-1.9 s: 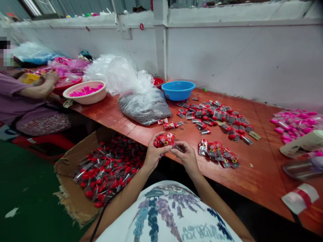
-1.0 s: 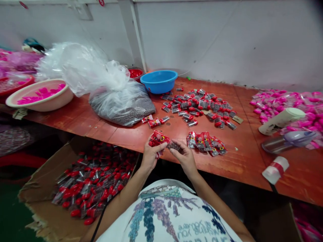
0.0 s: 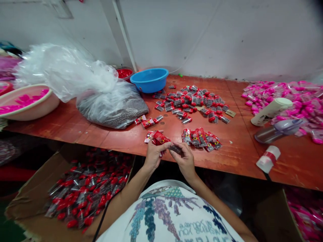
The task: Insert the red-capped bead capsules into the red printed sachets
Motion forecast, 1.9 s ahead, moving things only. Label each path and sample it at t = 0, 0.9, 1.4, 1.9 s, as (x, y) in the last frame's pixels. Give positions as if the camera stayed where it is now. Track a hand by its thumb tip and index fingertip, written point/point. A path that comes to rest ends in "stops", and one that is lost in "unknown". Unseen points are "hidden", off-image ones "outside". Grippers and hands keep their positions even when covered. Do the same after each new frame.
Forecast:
bunch of red printed sachets: (164, 141) (169, 141) (178, 137) (214, 154)
pile of red printed sachets: (201, 139) (201, 139) (199, 136) (219, 153)
left hand: (170, 143)/(162, 131) (175, 143)/(171, 141) (187, 142)/(177, 126) (214, 164)/(214, 143)
right hand: (173, 152)/(173, 144) (175, 151)/(177, 142) (205, 141)/(212, 132) (220, 162)/(225, 146)

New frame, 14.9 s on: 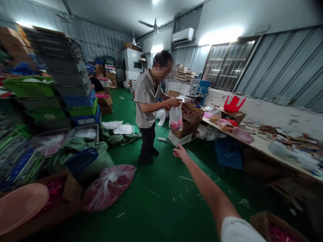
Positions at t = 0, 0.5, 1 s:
small clear plastic bag with red packets: (176, 118) (160, 126) (145, 134)
right hand: (175, 150)/(177, 145) (165, 127)/(166, 128) (147, 126)/(147, 125)

